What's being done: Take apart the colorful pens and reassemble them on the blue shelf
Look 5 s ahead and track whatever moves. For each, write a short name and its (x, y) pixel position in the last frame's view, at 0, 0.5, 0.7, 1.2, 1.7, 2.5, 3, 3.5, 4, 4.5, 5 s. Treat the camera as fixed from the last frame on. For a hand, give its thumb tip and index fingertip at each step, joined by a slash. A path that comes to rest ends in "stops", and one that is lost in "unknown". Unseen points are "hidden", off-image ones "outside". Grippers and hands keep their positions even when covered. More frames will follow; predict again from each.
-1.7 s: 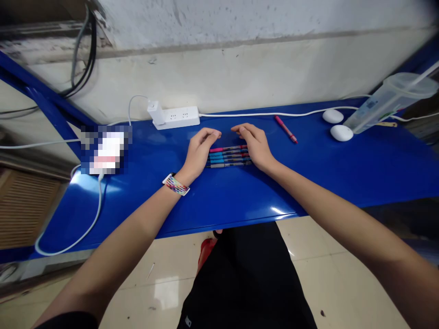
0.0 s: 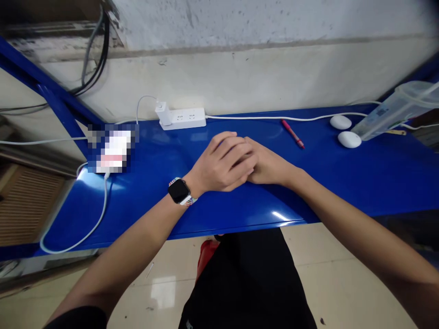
gray pen: (237, 156) (240, 147) (236, 131) (237, 131) (237, 132) (236, 135) (236, 133) (234, 132) (234, 131) (235, 129) (236, 126)
left hand: (250, 170)/(253, 163) (236, 154)/(241, 149) (224, 140)/(230, 135) (221, 139)/(228, 134) (222, 140)/(229, 135) (223, 141)/(228, 136) (222, 138)/(225, 133) (219, 135)/(222, 131) (220, 135)/(220, 129) (220, 135)/(219, 132) (214, 130)/(215, 134)

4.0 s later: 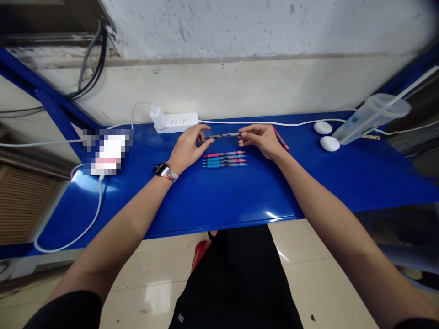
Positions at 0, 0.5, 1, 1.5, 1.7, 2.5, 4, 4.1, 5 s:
gray pen: (224, 135) (224, 133) (225, 131) (226, 128) (224, 126) (224, 124) (223, 131) stops
left hand: (211, 139)/(211, 133) (211, 139)/(210, 136) (205, 134)/(206, 137) (203, 133)/(202, 131) (200, 133)/(199, 130) (199, 132)/(197, 127) (208, 132)/(205, 135) (209, 132)/(207, 133) (210, 137)/(211, 128)
right hand: (240, 135)/(240, 132) (243, 133)/(242, 129) (247, 129)/(245, 126) (250, 124)/(251, 121) (251, 121)/(253, 119) (253, 120)/(254, 118) (239, 130)/(240, 132) (238, 130)/(241, 131) (236, 132)/(238, 132)

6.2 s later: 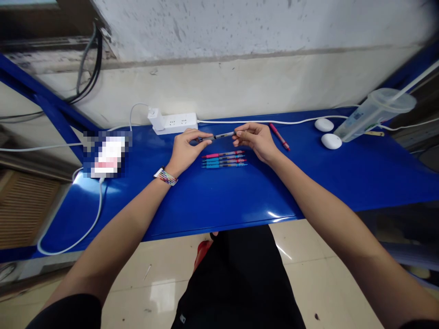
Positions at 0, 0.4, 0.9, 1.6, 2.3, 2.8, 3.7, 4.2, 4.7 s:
right hand: (235, 133)/(236, 132) (236, 130)/(238, 131) (243, 124)/(233, 122) (241, 127)/(234, 121) (244, 120)/(232, 119) (238, 126)/(229, 121) (242, 126)/(232, 118) (242, 122)/(229, 121) (246, 118)/(236, 119)

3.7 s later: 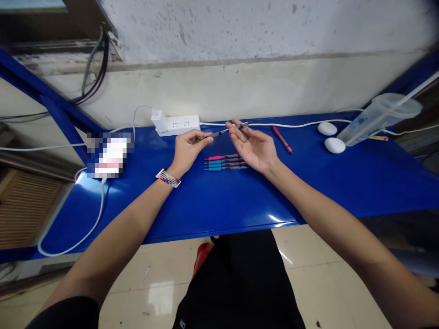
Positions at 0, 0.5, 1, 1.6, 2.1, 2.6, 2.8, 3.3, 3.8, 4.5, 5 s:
gray pen: (224, 131) (225, 132) (228, 132) (225, 133) (224, 132) (224, 136) (225, 141) (227, 152) stops
left hand: (214, 140)/(212, 136) (213, 140)/(211, 137) (214, 140)/(211, 137) (212, 140)/(210, 137) (212, 140)/(209, 138) (210, 137)/(209, 143) (215, 146)/(214, 141) (216, 152)/(217, 152) (215, 153)/(216, 154) (214, 138)/(218, 141) (211, 138)/(219, 144)
right hand: (245, 129)/(236, 121) (246, 125)/(233, 124) (250, 121)/(240, 122) (245, 123)/(234, 124) (242, 127)/(236, 124) (240, 133)/(238, 133) (238, 138)/(239, 142) (240, 152)/(236, 153) (241, 151)/(237, 152) (236, 143)/(230, 143) (232, 144)/(228, 148)

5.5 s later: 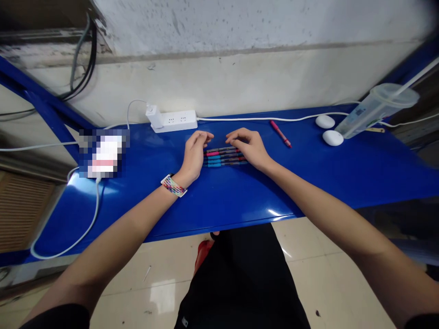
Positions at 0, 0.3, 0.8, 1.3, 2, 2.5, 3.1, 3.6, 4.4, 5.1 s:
solid pink-red pen: (281, 133) (281, 133) (301, 127) (297, 133) stops
left hand: (206, 132)/(212, 139) (202, 135)/(204, 138) (183, 136)/(180, 144) (183, 137)/(181, 145) (183, 137)/(181, 144) (181, 137)/(180, 144) (181, 137)/(180, 144) (181, 137)/(181, 144) (181, 137)/(181, 144) (200, 129)/(201, 133)
right hand: (231, 141)/(227, 144) (244, 135)/(240, 138) (272, 125)/(268, 128) (266, 128)/(266, 132) (266, 128)/(266, 132) (266, 128)/(266, 132) (266, 128)/(266, 132) (266, 128)/(266, 132) (265, 130)/(265, 134) (243, 133)/(237, 130)

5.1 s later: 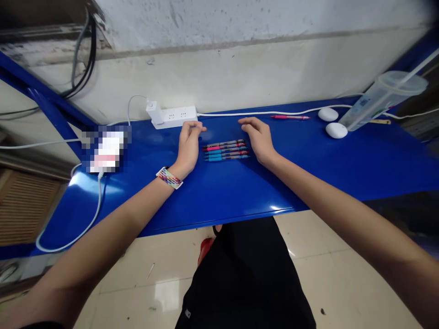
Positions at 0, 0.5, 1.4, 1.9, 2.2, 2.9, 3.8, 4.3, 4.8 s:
gray pen: (224, 143) (224, 144) (227, 150) (225, 158) (220, 159) hidden (227, 158) stops
pen with pink grip: (225, 147) (225, 147) (227, 153) (225, 163) (221, 163) hidden (228, 163) stops
pen with blue grip: (226, 152) (226, 151) (227, 158) (226, 166) (221, 168) hidden (228, 165) stops
pen with blue grip: (226, 155) (226, 155) (227, 161) (226, 171) (222, 171) (230, 159) (228, 132) (225, 129) (222, 128)
pen with blue grip: (226, 159) (226, 158) (228, 166) (227, 175) (222, 176) (229, 171) stops
left hand: (200, 124)/(202, 127) (207, 128)/(211, 133) (214, 140)/(223, 141) (214, 147)/(219, 151) (212, 148)/(218, 153) (228, 162)/(229, 159) (219, 137)/(218, 137) (212, 128)/(212, 133) (205, 119)/(200, 141)
right hand: (244, 127)/(238, 124) (237, 134)/(229, 129) (238, 144)/(229, 137) (240, 153)/(229, 149) (236, 167)/(227, 168) (238, 163)/(235, 163) (239, 129)/(247, 127) (241, 124)/(247, 124) (242, 124)/(246, 124)

